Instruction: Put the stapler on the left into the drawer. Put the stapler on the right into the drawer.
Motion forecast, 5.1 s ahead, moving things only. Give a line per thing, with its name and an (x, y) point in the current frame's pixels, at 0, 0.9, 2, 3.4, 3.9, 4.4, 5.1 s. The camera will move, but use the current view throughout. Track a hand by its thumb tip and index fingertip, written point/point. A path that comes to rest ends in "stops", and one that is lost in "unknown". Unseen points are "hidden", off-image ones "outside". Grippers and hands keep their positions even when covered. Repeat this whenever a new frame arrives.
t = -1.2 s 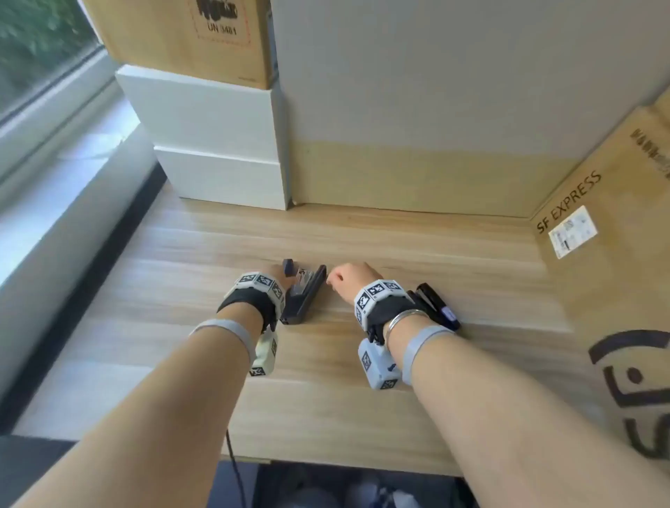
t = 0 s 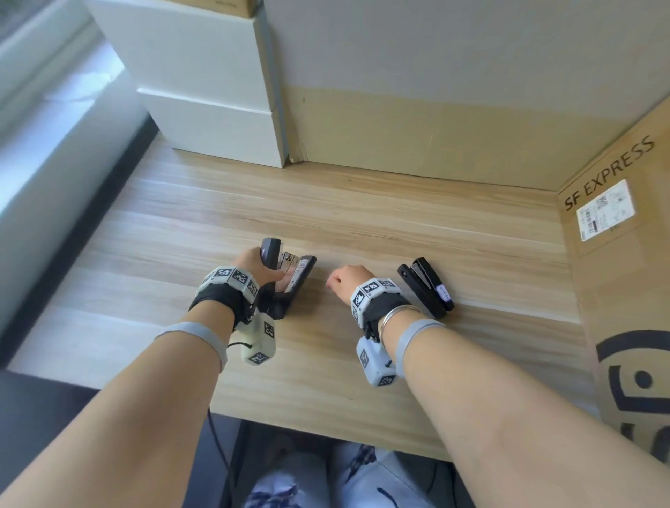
large black stapler: (286, 279) (82, 428) (146, 427) hidden hidden hidden (103, 463)
small black stapler: (426, 287) (426, 287) (426, 287) (426, 287) (410, 278) (266, 298) (75, 452)
left hand: (282, 274)/(265, 263) (62, 448)/(58, 426) (140, 447)/(120, 433) (273, 320)/(273, 316) (287, 306)/(287, 305) (255, 311)/(257, 311) (58, 475)/(70, 470)
right hand: (339, 278)/(336, 288) (191, 336)/(185, 312) (187, 339)/(185, 307) (385, 292)/(385, 271) (406, 303)/(429, 281) (261, 327)/(287, 291) (84, 479)/(102, 428)

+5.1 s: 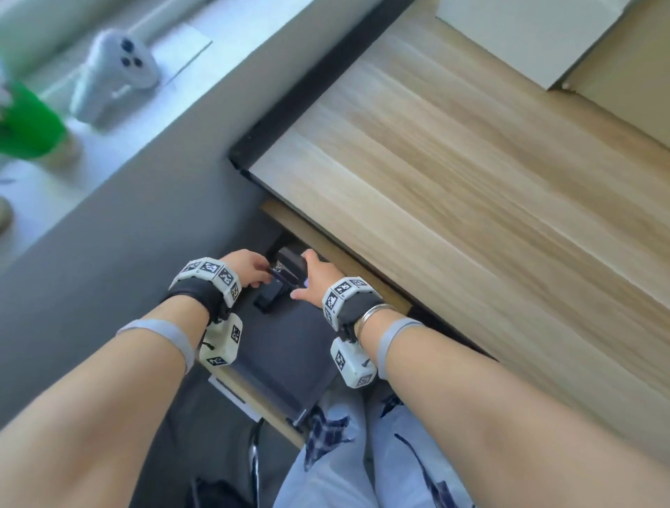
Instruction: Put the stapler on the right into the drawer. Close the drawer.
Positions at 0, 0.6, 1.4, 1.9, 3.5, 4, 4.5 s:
small black stapler: (290, 268) (318, 302) (303, 316) (308, 318) hidden hidden hidden
gray drawer with wooden front: (283, 351) (283, 351) (283, 351) (280, 334) (319, 271) (327, 262) (328, 260)
left hand: (266, 279)/(268, 280) (259, 302)/(262, 284) (236, 320)/(239, 310) (223, 394)/(218, 402) (338, 262)/(325, 282) (340, 265)/(333, 270) (330, 264)/(340, 258)
right hand: (292, 294)/(304, 260) (314, 312)/(330, 305) (319, 289)/(322, 289) (363, 222)/(354, 198) (407, 240)/(410, 209) (410, 240)/(409, 211) (409, 243)/(408, 216)

